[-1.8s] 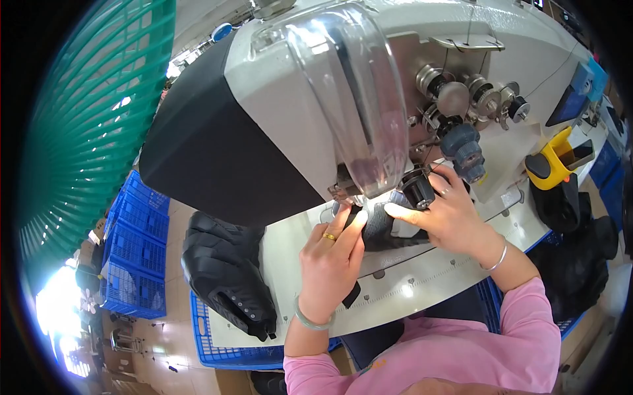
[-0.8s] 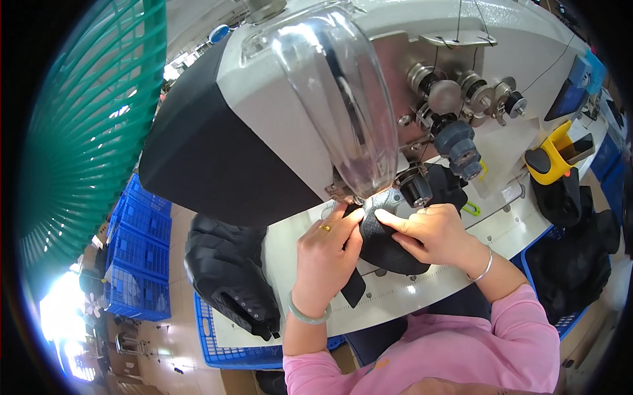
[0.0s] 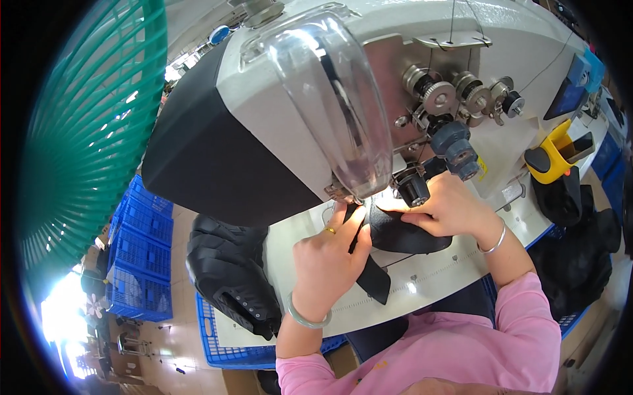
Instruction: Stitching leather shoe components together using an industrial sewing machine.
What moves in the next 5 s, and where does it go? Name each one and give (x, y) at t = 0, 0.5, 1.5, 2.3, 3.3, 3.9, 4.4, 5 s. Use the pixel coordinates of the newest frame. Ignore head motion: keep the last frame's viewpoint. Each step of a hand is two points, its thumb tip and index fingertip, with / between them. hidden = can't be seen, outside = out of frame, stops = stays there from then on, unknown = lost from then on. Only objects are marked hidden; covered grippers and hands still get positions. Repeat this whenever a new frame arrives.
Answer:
black shoe upper: (410, 222) (413, 214) (401, 215) (400, 209) (399, 204) (405, 200) stops
curved black leather strip: (363, 259) (375, 251) (382, 226) (394, 235) (393, 226) (381, 220) (389, 230) (386, 230)
left hand: (363, 229)/(361, 214) (347, 253)/(361, 224) (352, 231)/(357, 214) (356, 236)/(365, 214) (359, 237)/(367, 216) (355, 231)/(359, 213) (358, 239)/(364, 219) (354, 238)/(363, 211)
right hand: (408, 218)/(385, 208) (407, 205)/(396, 195) (406, 243)/(391, 231) (400, 234)/(391, 219) (398, 225)/(384, 210) (398, 229)/(382, 213) (401, 230)/(385, 220) (399, 234)/(385, 226)

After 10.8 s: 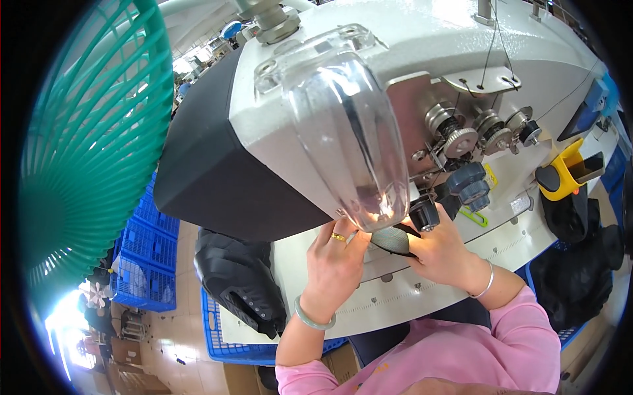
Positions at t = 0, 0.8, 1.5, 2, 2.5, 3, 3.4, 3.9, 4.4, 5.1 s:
curved black leather strip: (390, 239) (387, 236) (382, 239) (382, 236) (369, 222) (380, 231) (378, 229) (378, 228) (375, 224) (369, 223)
right hand: (406, 253)/(395, 240) (395, 249)/(388, 232) (402, 250)/(390, 238) (405, 247)/(389, 233) (405, 246)/(389, 230) (403, 249)/(389, 232) (405, 252)/(391, 232) (397, 253)/(388, 232) (406, 242)/(400, 215) (397, 243)/(391, 212)

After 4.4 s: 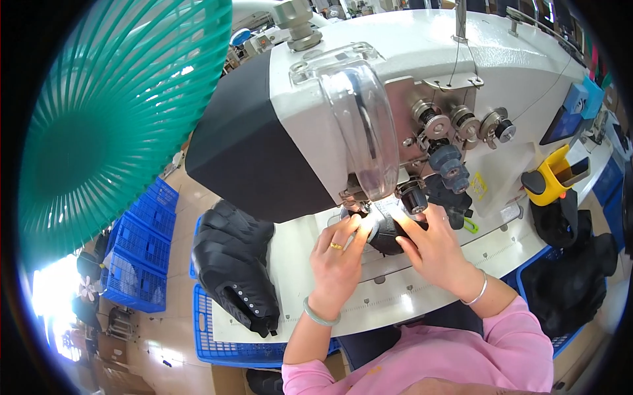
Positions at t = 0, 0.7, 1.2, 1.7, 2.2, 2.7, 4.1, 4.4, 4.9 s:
black shoe upper: (410, 219) (415, 220) (419, 217) (416, 217) (413, 216) (406, 215) (384, 199) (382, 197) (349, 202)
curved black leather strip: (370, 223) (365, 222) (364, 217) (362, 215) (361, 216) (359, 216) (354, 215) (352, 215) hidden
left hand: (357, 238)/(366, 224) (356, 237)/(365, 223) (356, 226)/(358, 217) (357, 230)/(362, 220) (353, 223)/(356, 213) (359, 228)/(362, 219) (370, 248)/(366, 221) (369, 245)/(366, 219) (331, 192)/(325, 179)
right hand: (399, 241)/(394, 215) (390, 243)/(385, 213) (387, 243)/(384, 211) (387, 237)/(387, 217) (388, 235)/(395, 215) (389, 224)/(401, 211) (398, 227)/(385, 208) (397, 216)/(386, 201) (401, 199)/(395, 187)

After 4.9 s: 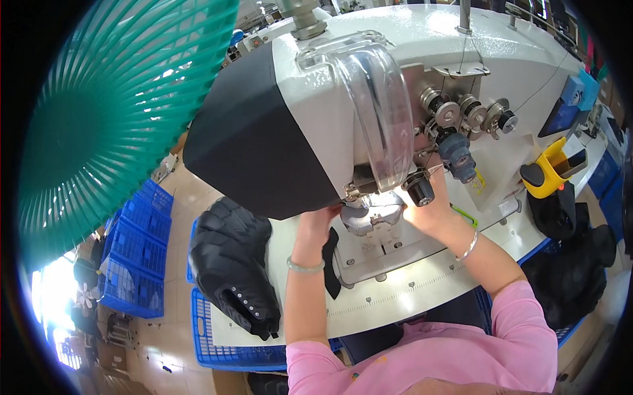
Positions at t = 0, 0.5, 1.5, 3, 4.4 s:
black shoe upper: (349, 199) (318, 206) (399, 294) (230, 282) (237, 280)
curved black leather strip: hidden hidden (385, 246) (212, 243) hidden
left hand: (329, 190)/(323, 177) (276, 176)/(264, 163) (372, 249)/(383, 261) (193, 285)/(186, 283) (324, 249)/(323, 231)
right hand: (401, 195)/(395, 183) (403, 186)/(398, 172) (395, 239)/(386, 263) (408, 271)/(397, 265) (432, 280)/(421, 269)

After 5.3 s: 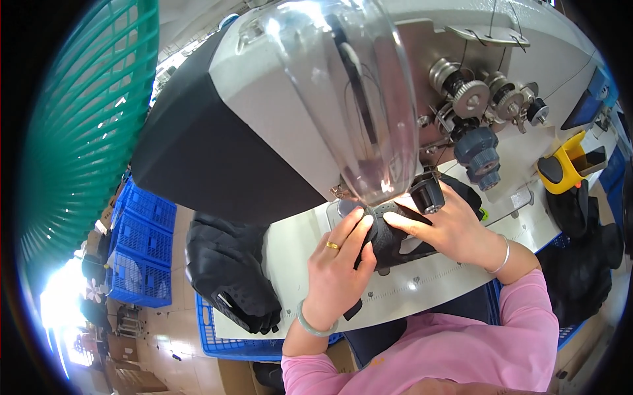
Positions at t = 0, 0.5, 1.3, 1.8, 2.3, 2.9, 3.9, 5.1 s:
black shoe upper: (410, 232) (412, 229) (412, 223) (415, 230) (408, 222) (410, 223) (413, 224) (410, 215)
curved black leather strip: (360, 259) (357, 257) (352, 250) (352, 253) (354, 248) (347, 264) (361, 258) (396, 243)
left hand: (364, 247)/(367, 222) (361, 240)/(367, 217) (361, 238)/(367, 213) (358, 243)/(368, 221) (358, 236)/(365, 212) (352, 226)/(358, 211) (343, 244)/(356, 215) (358, 236)/(368, 214)
right hand: (417, 230)/(394, 218) (425, 225)/(393, 214) (426, 222)/(394, 213) (421, 222)/(394, 214) (423, 220)/(399, 211) (404, 235)/(389, 209) (406, 224)/(396, 208) (406, 224)/(391, 213)

